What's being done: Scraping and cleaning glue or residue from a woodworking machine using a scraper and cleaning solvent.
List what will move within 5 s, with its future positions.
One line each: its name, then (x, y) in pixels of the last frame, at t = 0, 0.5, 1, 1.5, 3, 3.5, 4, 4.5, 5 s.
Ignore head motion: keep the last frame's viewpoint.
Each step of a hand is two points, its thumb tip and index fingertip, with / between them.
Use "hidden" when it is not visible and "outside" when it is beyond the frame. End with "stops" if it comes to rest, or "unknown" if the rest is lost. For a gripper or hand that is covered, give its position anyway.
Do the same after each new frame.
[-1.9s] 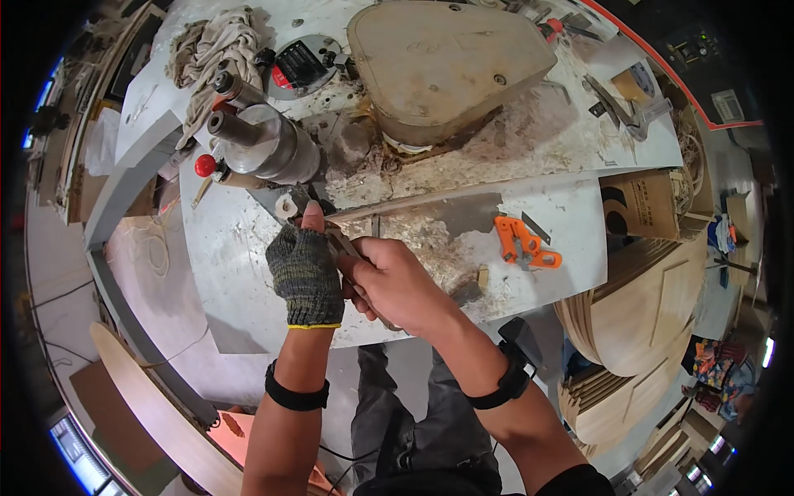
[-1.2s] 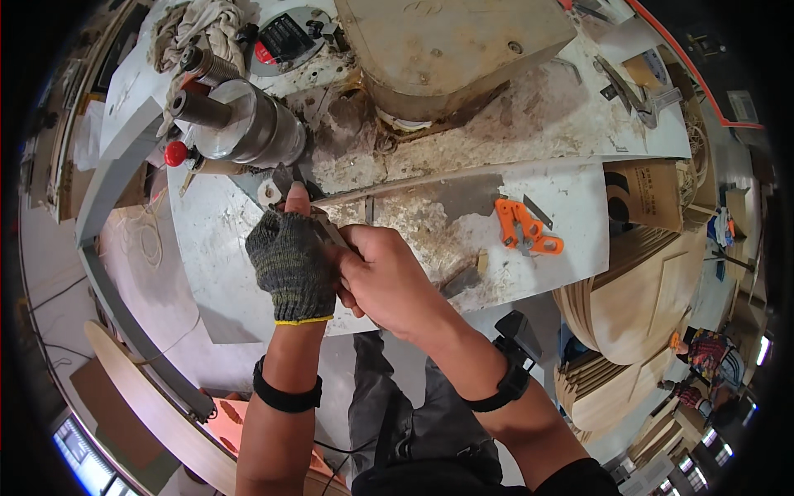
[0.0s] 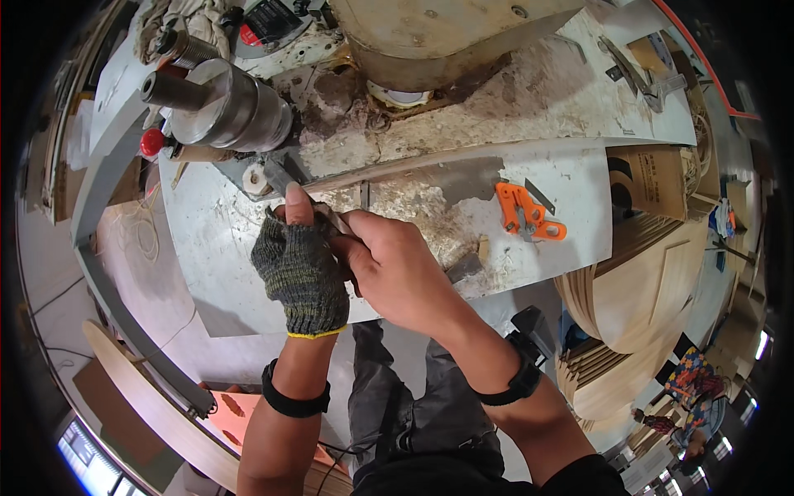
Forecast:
metal scraper knife: (333, 221) (329, 215) (332, 212) (336, 206) (349, 244) (400, 282) (484, 218) hidden hidden
left hand: (292, 185)/(323, 214) (301, 174)/(318, 201) (301, 171)/(313, 191) (306, 168)/(317, 199) (319, 267)/(313, 238) (345, 263)/(346, 270) (191, 350)/(190, 349) (214, 414)/(176, 406) (206, 419)/(178, 411)
right hand: (353, 240)/(355, 246) (349, 234)/(344, 248) (344, 230)/(339, 247) (340, 231)/(328, 244) (378, 282)/(388, 280) (415, 311)/(419, 294) (498, 244)/(494, 219) (274, 286)/(268, 271) (260, 75)/(246, 14)

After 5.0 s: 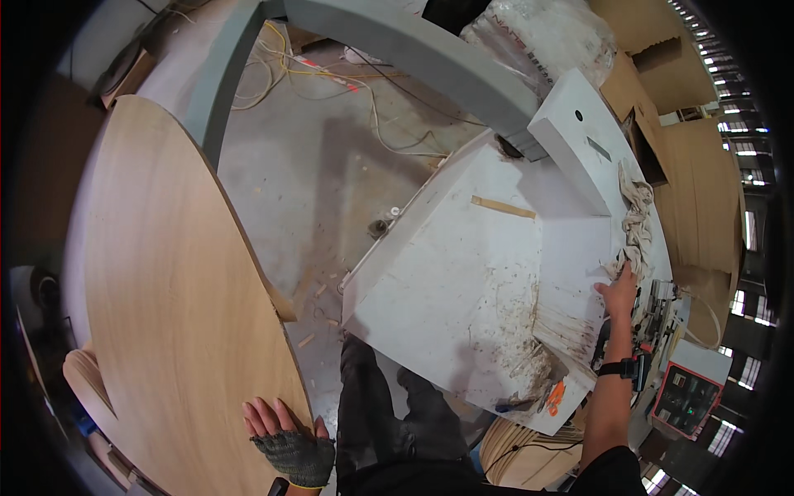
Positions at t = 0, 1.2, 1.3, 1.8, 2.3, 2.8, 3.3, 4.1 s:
stained beige rag: (635, 229) (599, 299) (588, 311) (528, 352) (470, 365) (468, 412) (474, 352) (457, 373)
left hand: (312, 425)/(274, 400) (644, 442)/(688, 393) (646, 434)/(659, 388) (607, 495)/(600, 465) (554, 451)/(587, 418) (575, 481)/(570, 457) (563, 458)/(585, 440) (571, 488)/(574, 448)
right hand: (600, 287)/(628, 262) (724, 417)/(742, 387) (703, 450)/(725, 424) (667, 408)/(676, 406) (602, 467)/(588, 462) (624, 469)/(628, 438) (598, 448)/(583, 449) (538, 451)/(536, 439)

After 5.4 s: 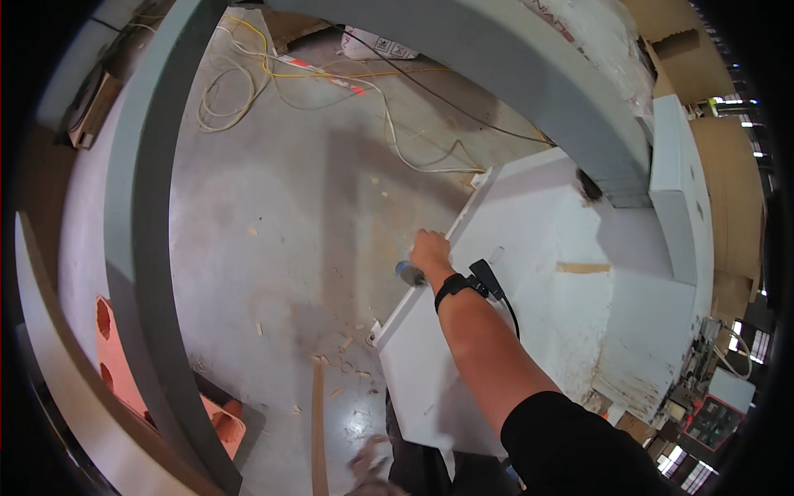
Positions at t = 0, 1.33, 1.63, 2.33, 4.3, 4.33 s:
stained beige rag: (372, 469) outside hidden hidden (634, 420) (635, 421)
clear plastic bottle with straw nozzle: (411, 269) hidden hidden hidden (645, 455) (644, 455)
left hand: outside outside/(413, 490) unknown
right hand: (419, 249)/(421, 242) (530, 495)/(533, 490) outside unknown

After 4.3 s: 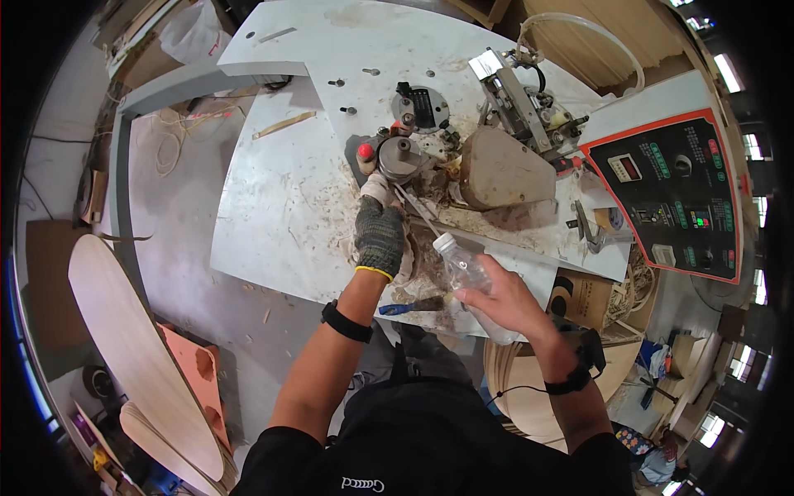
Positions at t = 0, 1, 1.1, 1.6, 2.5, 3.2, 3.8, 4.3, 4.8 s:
stained beige rag: (395, 223) (391, 239) (392, 240) (400, 238) (405, 238) (403, 246) (411, 238) (400, 234) (394, 239)
clear plastic bottle with straw nozzle: (473, 283) (573, 275) (579, 274) (595, 254) (541, 283) (472, 293) (484, 286) (518, 297) (528, 283)
left hand: (396, 205)/(389, 181) (375, 193)/(366, 181) (374, 193)/(366, 181) (384, 187)/(373, 171) (380, 193)/(381, 188) (389, 226)/(391, 204) (396, 209)/(393, 195) (378, 193)/(377, 184) (372, 197)/(372, 185)
right hand: (461, 294)/(478, 259) (563, 277)/(582, 259) (574, 273)/(593, 257) (590, 246)/(611, 242) (525, 296)/(545, 264) (467, 317)/(478, 275) (475, 308)/(489, 263) (504, 310)/(520, 270) (513, 297)/(527, 259)

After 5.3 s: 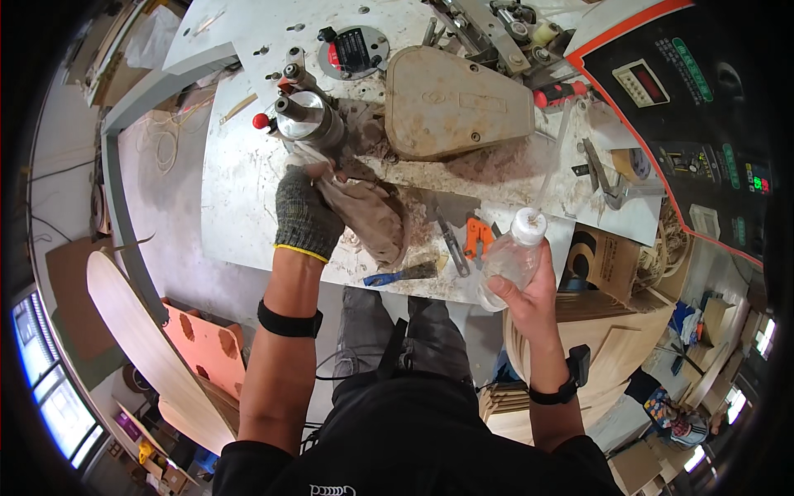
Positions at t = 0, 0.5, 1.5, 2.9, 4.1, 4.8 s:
stained beige rag: (360, 208) (365, 207) (367, 209) (368, 208) (344, 212) (344, 211)
clear plastic bottle with straw nozzle: (511, 263) (513, 269) (521, 275) (537, 289) (408, 264) (419, 262)
left hand: (320, 165)/(323, 153) (325, 162)/(330, 152) (316, 149)/(318, 148) (324, 147)/(325, 141) (322, 186)/(329, 181) (320, 191)/(328, 178)
right hand: (488, 280)/(513, 234) (489, 286)/(515, 241) (497, 292)/(527, 237) (517, 299)/(546, 256) (403, 292)/(419, 238) (414, 294)/(430, 237)

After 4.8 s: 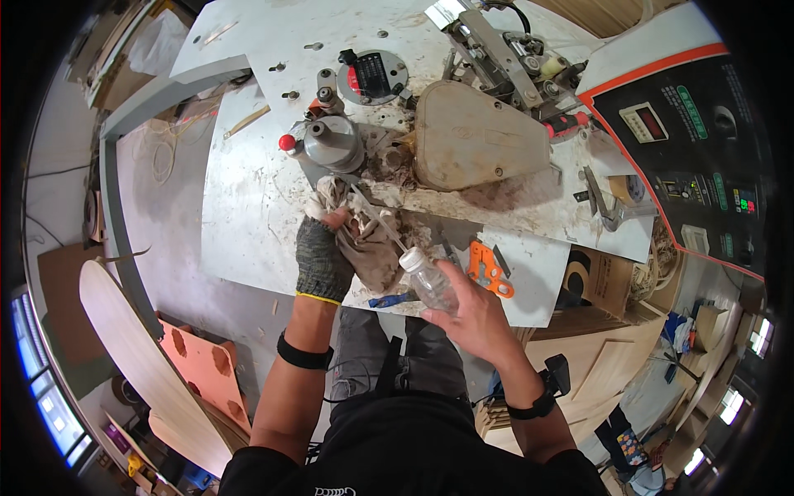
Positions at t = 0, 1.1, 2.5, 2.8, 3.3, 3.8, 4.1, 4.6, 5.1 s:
stained beige rag: (361, 236) (364, 243) (373, 246) (372, 246) (377, 240) (380, 244) (384, 247) (365, 248) (348, 247)
clear plastic bottle with straw nozzle: (433, 285) (491, 308) (423, 263) (428, 271) (485, 264) (583, 247) (592, 246) (578, 261) (571, 267)
left hand: (338, 214)/(345, 202) (348, 207)/(330, 200) (359, 212)/(344, 206) (357, 208)/(340, 204) (365, 210)/(347, 203) (369, 204)/(351, 195) (374, 201)/(357, 194) (349, 206)/(326, 202) (341, 206)/(325, 195)
right hand: (428, 316)/(443, 262) (478, 327)/(499, 280) (425, 289)/(441, 240) (431, 302)/(444, 252) (462, 285)/(490, 231) (571, 252)/(603, 209) (585, 249)/(616, 208) (573, 265)/(602, 225) (564, 274)/(592, 232)

